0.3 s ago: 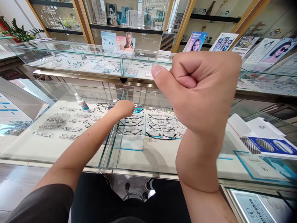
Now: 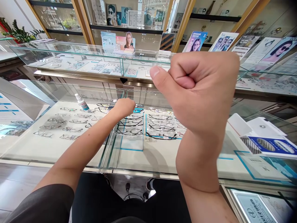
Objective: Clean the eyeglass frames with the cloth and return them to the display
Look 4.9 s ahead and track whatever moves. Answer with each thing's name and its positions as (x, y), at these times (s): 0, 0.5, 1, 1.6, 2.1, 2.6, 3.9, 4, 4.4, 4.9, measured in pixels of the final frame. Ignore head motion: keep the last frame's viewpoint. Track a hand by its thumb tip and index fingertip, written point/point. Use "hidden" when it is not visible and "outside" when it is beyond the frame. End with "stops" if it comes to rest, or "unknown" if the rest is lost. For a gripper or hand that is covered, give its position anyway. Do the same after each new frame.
black eyeglass frames: (137, 110) (137, 110) (141, 92) (137, 75) (138, 74) (133, 69) (117, 67) (112, 63) (124, 62) (136, 65)
beige cleaning cloth: hidden hidden (117, 114) (111, 117) (111, 117) (113, 111) (114, 106) (113, 104) (116, 108) (116, 112)
left hand: (130, 111)/(131, 111) (133, 108)/(132, 110) (136, 92)/(133, 95) (137, 81)/(132, 85) (138, 78)/(135, 84) (132, 71)/(130, 77) (118, 56)/(118, 67) (115, 54)/(115, 65) (132, 66)/(126, 75) (137, 77)/(133, 79)
right hand: (155, 71)/(198, 92) (153, 68)/(197, 90) (153, 73)/(193, 91) (140, 82)/(144, 92) (140, 83)/(145, 91) (157, 68)/(157, 76) (162, 78)/(154, 53) (160, 81)/(152, 60) (139, 87)/(137, 71) (126, 92)/(125, 85)

